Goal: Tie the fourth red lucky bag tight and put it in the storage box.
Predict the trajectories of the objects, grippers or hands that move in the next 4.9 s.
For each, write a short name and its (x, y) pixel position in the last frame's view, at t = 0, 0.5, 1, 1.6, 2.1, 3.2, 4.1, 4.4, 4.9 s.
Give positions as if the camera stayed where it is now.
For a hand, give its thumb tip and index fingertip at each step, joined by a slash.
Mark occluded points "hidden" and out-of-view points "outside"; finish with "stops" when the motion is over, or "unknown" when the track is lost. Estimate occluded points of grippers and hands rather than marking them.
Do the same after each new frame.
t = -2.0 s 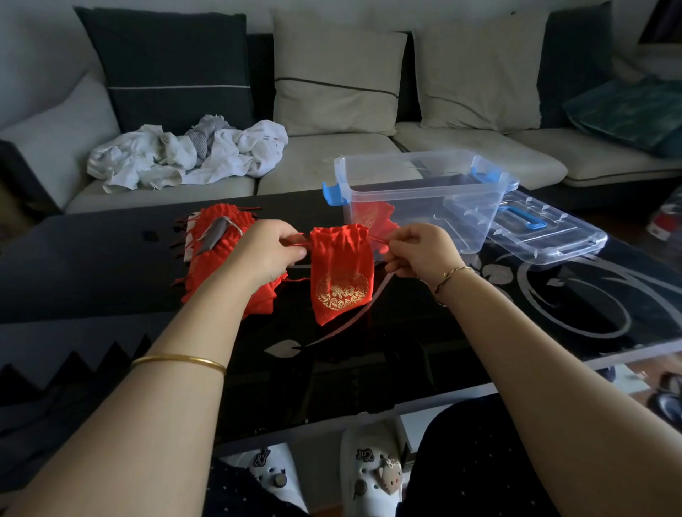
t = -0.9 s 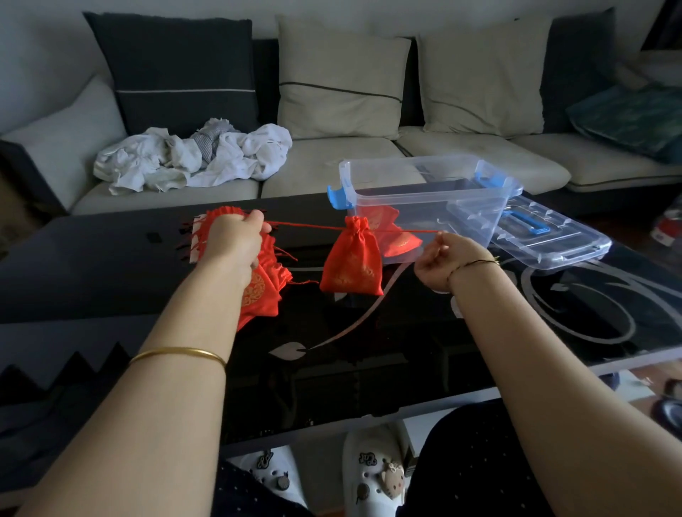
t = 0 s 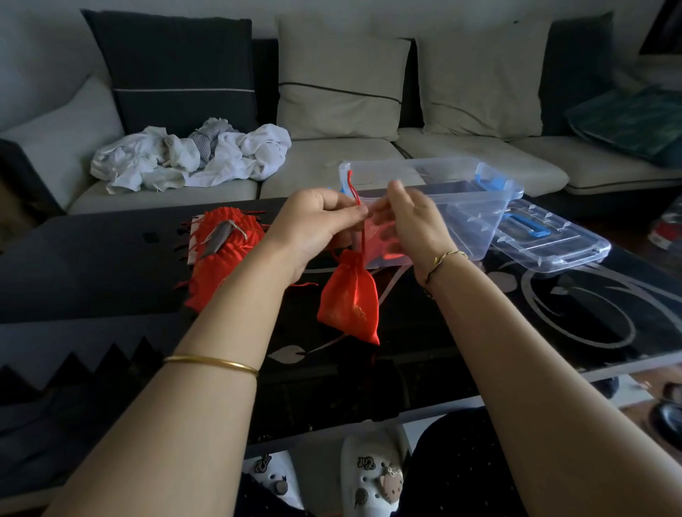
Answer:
red drawstring bag with gold emblem: (350, 298) (345, 287) (352, 299) (343, 295) (354, 274) (348, 290) (358, 288) (358, 289) (354, 280)
left hand: (368, 209)/(370, 214) (352, 210)/(357, 209) (360, 216)/(373, 199) (344, 212)/(354, 211) (289, 222)/(298, 218) (354, 223)/(352, 232) (365, 237)/(363, 229) (363, 238)/(357, 234) (339, 232)/(344, 240)
right hand: (392, 182)/(372, 212) (365, 214)/(375, 235) (359, 225)/(349, 233) (372, 211)/(357, 229) (399, 223)/(404, 236) (357, 243)/(364, 234) (363, 236)/(368, 247) (363, 238)/(359, 247) (371, 253)/(366, 258)

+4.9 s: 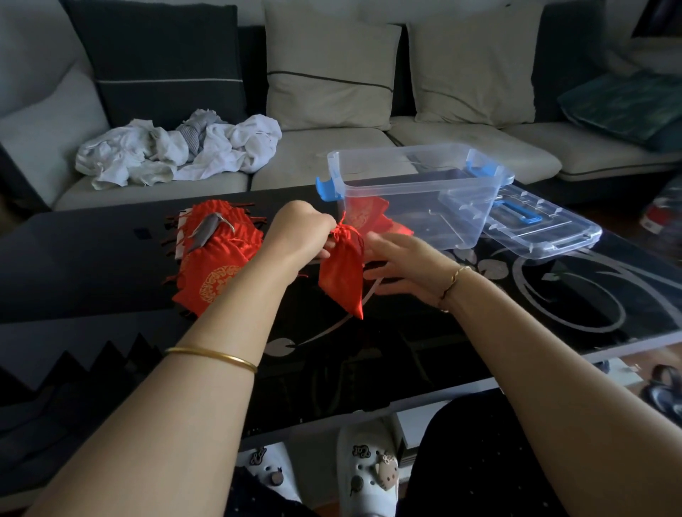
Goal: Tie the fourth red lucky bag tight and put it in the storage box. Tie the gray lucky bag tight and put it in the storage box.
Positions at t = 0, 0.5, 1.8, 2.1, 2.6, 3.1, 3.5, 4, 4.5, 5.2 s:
red drawstring bag with gold emblem: (343, 271) (359, 253) (368, 210) stops
red drawstring bag with gold emblem: (214, 278) (214, 278) (214, 278) (203, 283) (248, 291) (309, 258) (343, 274) (345, 272) (347, 264) (329, 270)
left hand: (327, 222)/(331, 230) (340, 198)/(346, 200) (296, 185)/(304, 180) (249, 240)/(259, 237) (216, 268)/(208, 260) (259, 211)/(267, 229) (326, 235)/(329, 227) (306, 242)/(313, 226) (287, 220)/(290, 227) (318, 170)/(328, 185)
right hand: (360, 243)/(355, 248) (372, 260)/(382, 255) (363, 176)/(365, 175) (291, 212)/(280, 218) (250, 274)/(260, 271) (330, 246)/(334, 243) (364, 244)/(373, 233) (401, 222)/(396, 230) (412, 217)/(403, 231) (424, 191)/(412, 203)

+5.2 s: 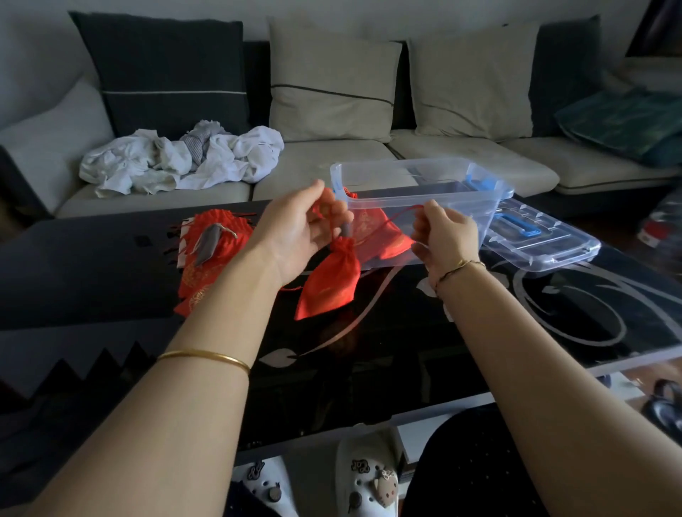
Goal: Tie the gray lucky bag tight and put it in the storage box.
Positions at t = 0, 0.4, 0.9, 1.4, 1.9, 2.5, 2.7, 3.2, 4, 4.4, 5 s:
red drawstring bag with gold emblem: (331, 280) (344, 301) (346, 296) (351, 293) (344, 292) (353, 264) (355, 256) (346, 276) (355, 288) (356, 290) (348, 286)
left hand: (323, 182)/(332, 197) (373, 227)/(370, 234) (354, 216)/(363, 218) (351, 230)/(363, 217) (349, 218)/(356, 199) (313, 196)/(326, 235) (291, 194)/(312, 239) (320, 186)/(333, 213) (346, 227)/(349, 232) (331, 228)/(336, 231) (321, 216)/(311, 204)
right hand: (426, 204)/(414, 216) (380, 173)/(364, 192) (367, 212)/(369, 231) (366, 229)/(346, 229) (352, 229)/(343, 237) (392, 205)/(389, 224) (405, 210)/(403, 227) (395, 209)/(384, 224) (361, 241)/(368, 235) (349, 251)/(351, 243) (356, 242)/(369, 258)

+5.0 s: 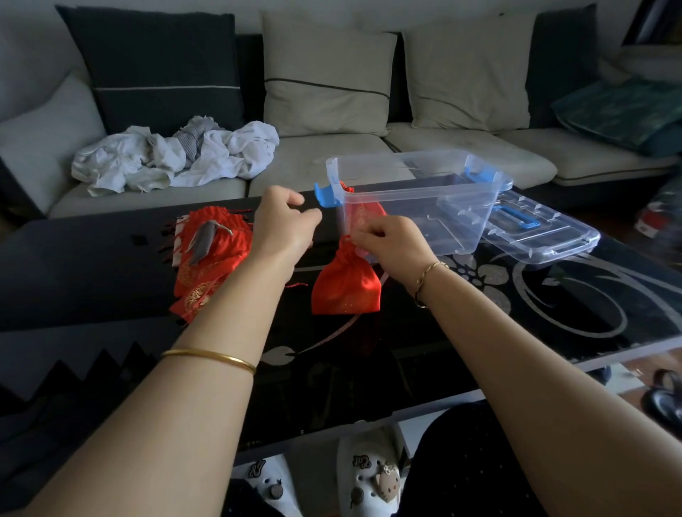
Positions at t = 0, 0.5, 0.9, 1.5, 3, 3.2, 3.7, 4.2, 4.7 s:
red drawstring bag with gold emblem: (346, 281) (357, 276) (357, 272) (344, 277) (368, 211) stops
small gray drawstring bag: (202, 241) (202, 241) (202, 241) (202, 241) (208, 228) (209, 224) (214, 210) (350, 264) (343, 286)
left hand: (317, 211)/(307, 199) (350, 231)/(349, 226) (343, 227)/(341, 232) (314, 204)/(315, 214) (219, 243)/(228, 230) (216, 240)/(218, 233) (214, 216)/(215, 209) (327, 250)/(332, 241) (313, 263)/(320, 269)
right hand: (353, 237)/(367, 253) (353, 232)/(354, 247) (356, 233)/(358, 242) (351, 256)/(354, 249) (295, 219)/(285, 220) (303, 231)/(295, 232) (311, 241)/(306, 240) (362, 248)/(355, 245) (376, 269)/(376, 276)

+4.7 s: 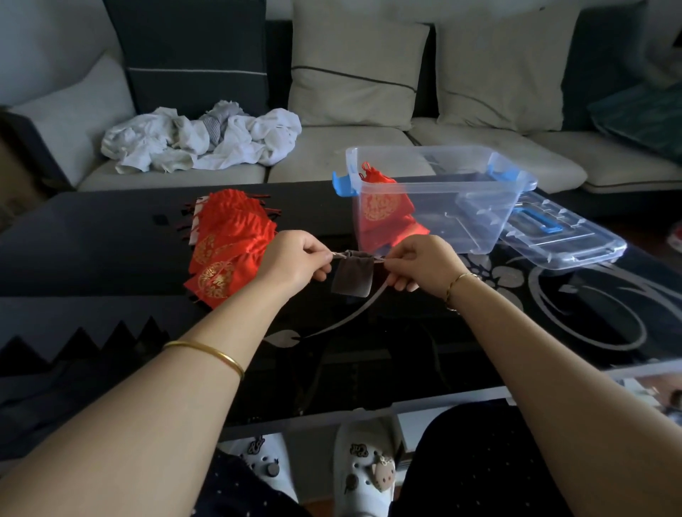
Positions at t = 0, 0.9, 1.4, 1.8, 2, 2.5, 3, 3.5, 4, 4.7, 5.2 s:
small gray drawstring bag: (353, 275) (363, 237) (339, 269) (370, 290) (366, 291) (355, 280) (350, 282) (357, 269) (357, 270) (350, 277) (359, 288)
left hand: (325, 250)/(331, 257) (293, 192)/(305, 211) (329, 210)/(338, 231) (365, 247)/(357, 260) (355, 242)/(353, 257) (338, 242)/(338, 242) (327, 239)/(333, 224) (336, 221)/(343, 211) (342, 226)/(344, 227) (352, 219)/(355, 234) (355, 252)/(355, 251)
right hand: (388, 261)/(387, 268) (392, 241)/(389, 252) (387, 224)/(382, 237) (364, 210)/(356, 237) (362, 227)/(351, 254) (349, 239)/(348, 255) (336, 256)/(336, 254) (345, 232)/(339, 237) (364, 225)/(360, 243) (369, 249)/(369, 266) (356, 230)/(356, 246)

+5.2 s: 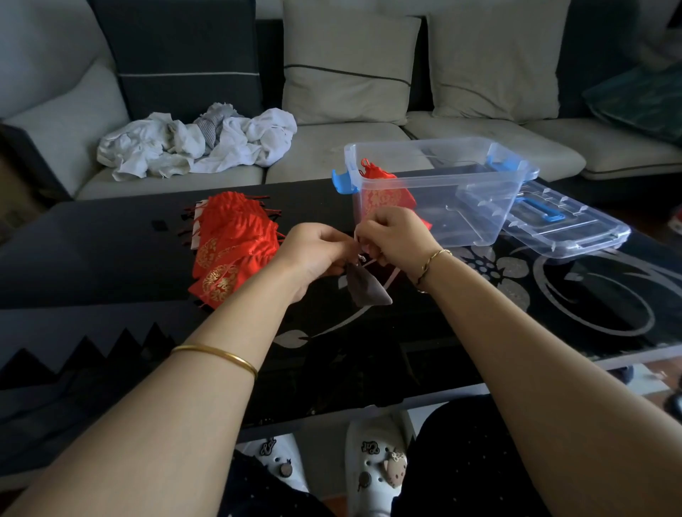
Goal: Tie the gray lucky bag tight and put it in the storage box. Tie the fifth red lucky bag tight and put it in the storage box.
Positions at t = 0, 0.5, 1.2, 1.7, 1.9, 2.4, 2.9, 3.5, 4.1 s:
small gray drawstring bag: (367, 285) (360, 276) (354, 273) (341, 272) (341, 271) (345, 275) (349, 258) (385, 163) (379, 218)
left hand: (359, 249)/(359, 248) (349, 231)/(352, 231) (348, 238)/(333, 213) (332, 229)/(333, 214) (341, 229)/(346, 228) (335, 226)/(336, 231) (327, 216)/(329, 224) (337, 202)/(343, 212) (275, 250)/(268, 239)
right hand: (359, 227)/(360, 243) (351, 239)/(352, 235) (354, 224)/(347, 226) (353, 227)/(345, 236) (354, 234)/(347, 240) (357, 239)/(350, 238) (363, 246)/(369, 236) (398, 157)/(396, 153) (403, 149)/(400, 152)

